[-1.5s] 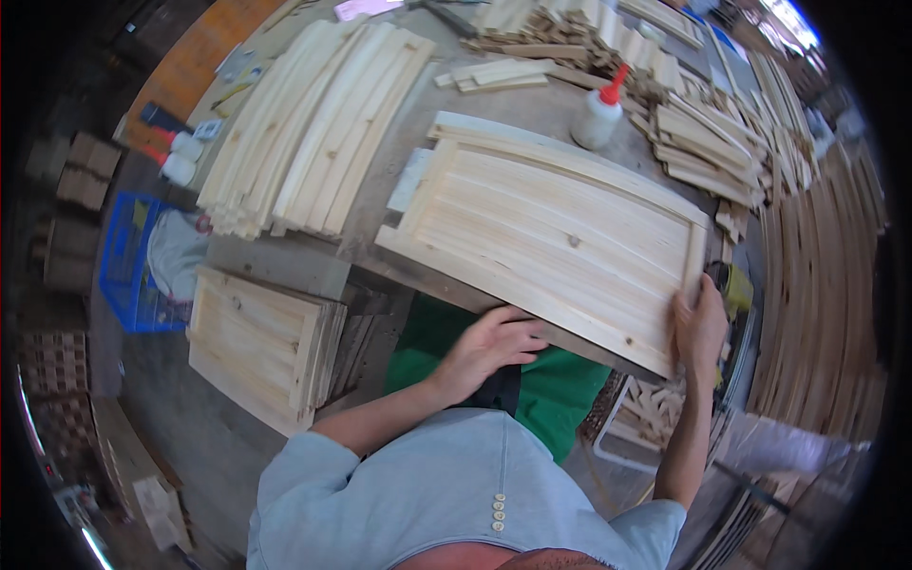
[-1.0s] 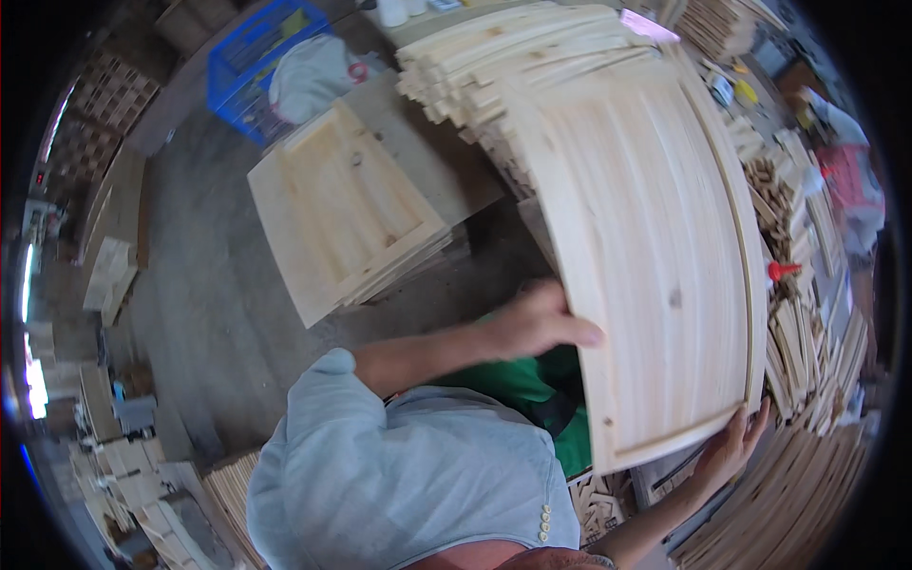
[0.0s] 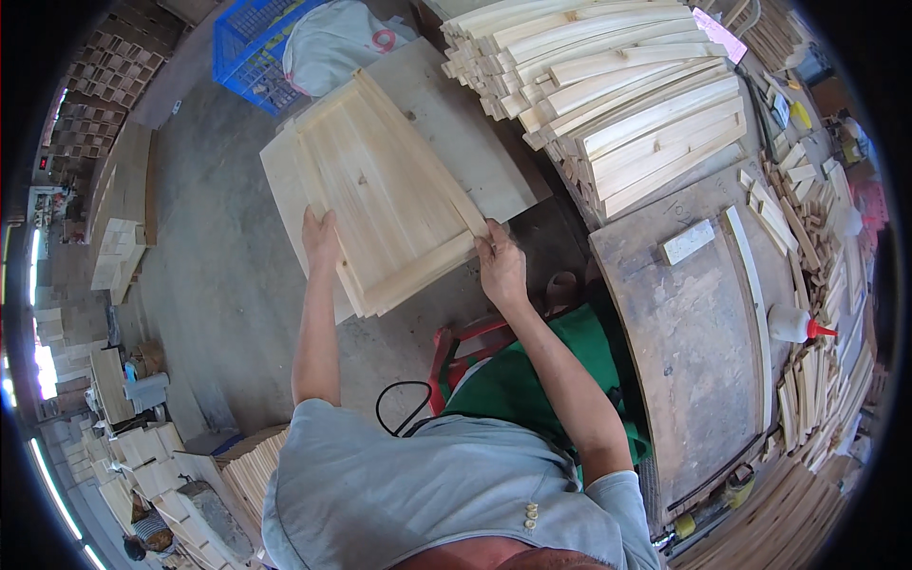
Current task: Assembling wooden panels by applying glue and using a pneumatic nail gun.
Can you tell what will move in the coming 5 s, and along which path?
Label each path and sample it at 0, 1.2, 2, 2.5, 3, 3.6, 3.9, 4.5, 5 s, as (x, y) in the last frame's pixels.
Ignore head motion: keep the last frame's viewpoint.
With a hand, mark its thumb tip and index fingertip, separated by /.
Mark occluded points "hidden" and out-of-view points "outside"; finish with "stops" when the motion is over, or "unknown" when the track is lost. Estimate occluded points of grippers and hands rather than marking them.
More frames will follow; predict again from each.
framed wooden panel: (382, 197) (455, 211) stops
wide flat wooden board with knots: hidden hidden (762, 361) (685, 363) stops
white glue bottle with red nozzle: (791, 325) (791, 325) (791, 325) (791, 325) (791, 325) (791, 325) (792, 318) (760, 391) (768, 391)

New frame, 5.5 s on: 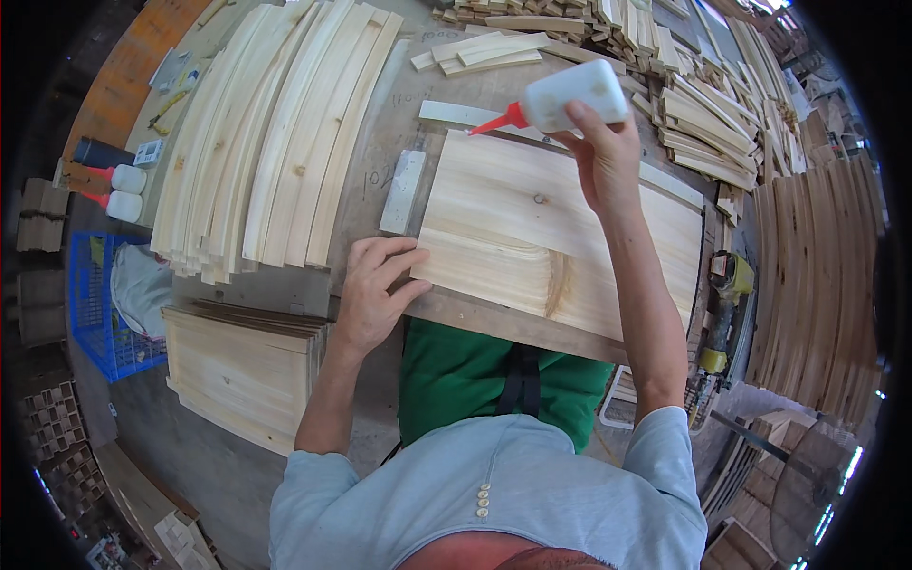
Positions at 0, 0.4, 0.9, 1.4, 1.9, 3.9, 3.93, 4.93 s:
white glue bottle with red nozzle: (567, 98) (534, 91) (540, 94) (651, 148) (743, 224) (533, 113) (533, 120) (596, 292)
left hand: (424, 285)/(423, 253) (424, 286)/(422, 253) (423, 286)/(420, 255) (419, 285)/(417, 252) (409, 282)/(411, 252) (410, 277)/(413, 234) (410, 277)/(413, 233) (403, 273)/(406, 229)
right hand: (570, 103)/(586, 79) (530, 97)/(556, 69) (530, 101)/(556, 71) (644, 150)/(663, 130) (738, 221)/(755, 214) (526, 111)/(560, 96) (526, 120)/(559, 102) (575, 315)/(634, 258)

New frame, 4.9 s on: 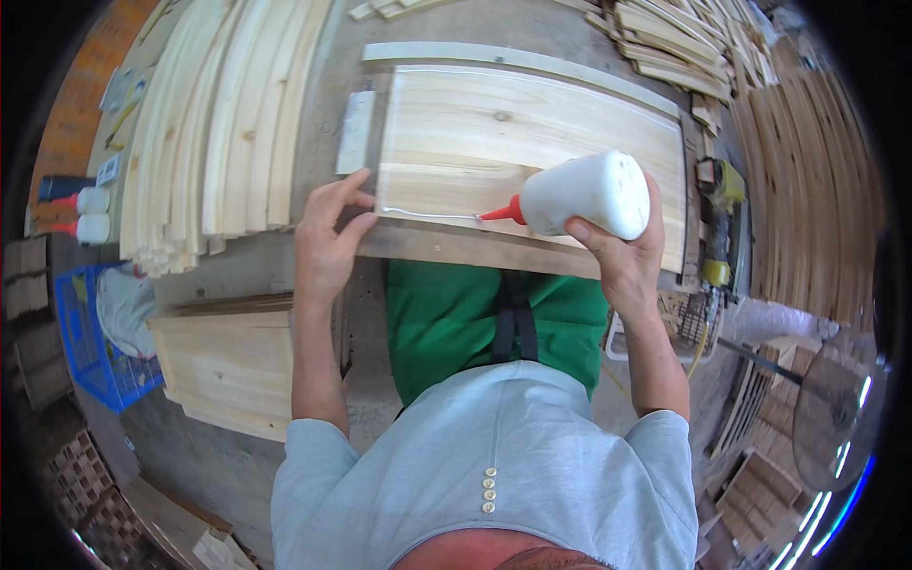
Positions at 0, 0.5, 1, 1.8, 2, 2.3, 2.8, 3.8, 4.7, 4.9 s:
white glue bottle with red nozzle: (577, 197) (720, 276) (722, 247) (585, 31) stops
long wooden strip: hidden hidden hidden hidden hidden (187, 110) (267, 56) (558, 83) (535, 85) (535, 85)
olive-green pneumatic nail gun: (720, 217) (720, 217) (720, 217) (720, 217) (720, 217) (720, 217) (720, 217) (720, 217) (721, 204) (756, 214)
left hand: (369, 218)/(365, 171) (351, 218)/(348, 176) (495, 243)/(497, 195) (564, 41)/(540, 1) (328, 29)/(303, 10) (198, 88)/(187, 84) (232, 115)/(223, 88) (558, 96)/(572, 83) (572, 97)/(580, 96) (574, 97)/(581, 96)
right hand: (559, 225)/(612, 159) (711, 288)/(749, 261) (744, 262)/(737, 235) (628, 238)/(611, 216) (627, 243)/(611, 223) (607, 237)/(590, 220) (624, 208)/(608, 193) (722, 210)/(732, 203) (713, 216)/(736, 201) (747, 215)/(750, 208)

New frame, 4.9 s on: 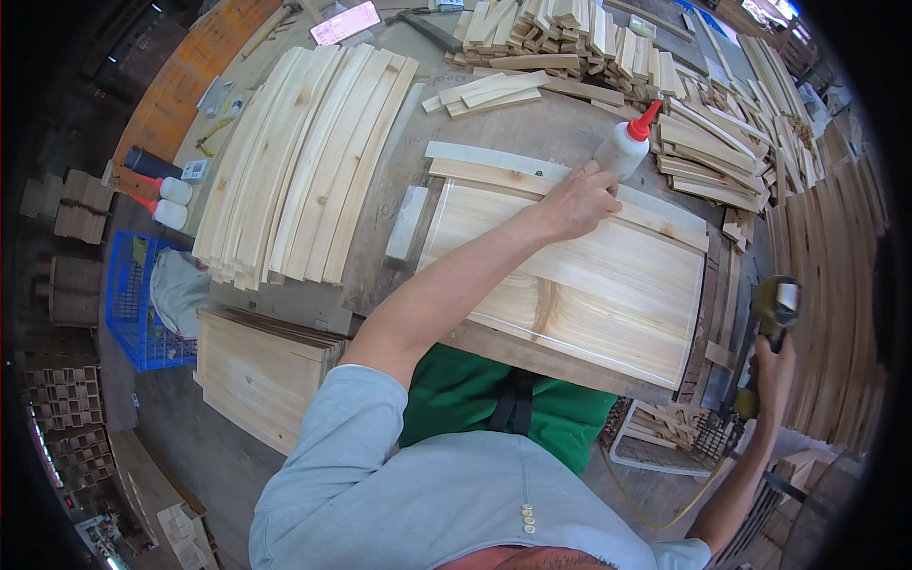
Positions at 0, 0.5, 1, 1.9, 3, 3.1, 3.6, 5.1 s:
long wooden strip: (573, 197) (579, 198) (578, 195) (525, 184) (545, 190) (545, 191) (542, 185) (576, 196)
olive-green pneumatic nail gun: (767, 335) (761, 289) (757, 285) (555, 198) (489, 173) (494, 173) (596, 206) (748, 352)
left hand: (606, 211)/(613, 211) (598, 211)/(610, 203) (594, 210)/(607, 200) (444, 171)/(446, 163) (442, 174)/(447, 165) (443, 174)/(448, 165) (438, 173)/(443, 163) (494, 102)/(498, 89)
right hand: (760, 335)/(766, 327) (755, 280)/(754, 287) (749, 277)/(747, 286) (580, 192)/(594, 195) (501, 169)/(517, 176) (502, 170)/(516, 175) (600, 199)/(610, 209) (752, 345)/(749, 352)

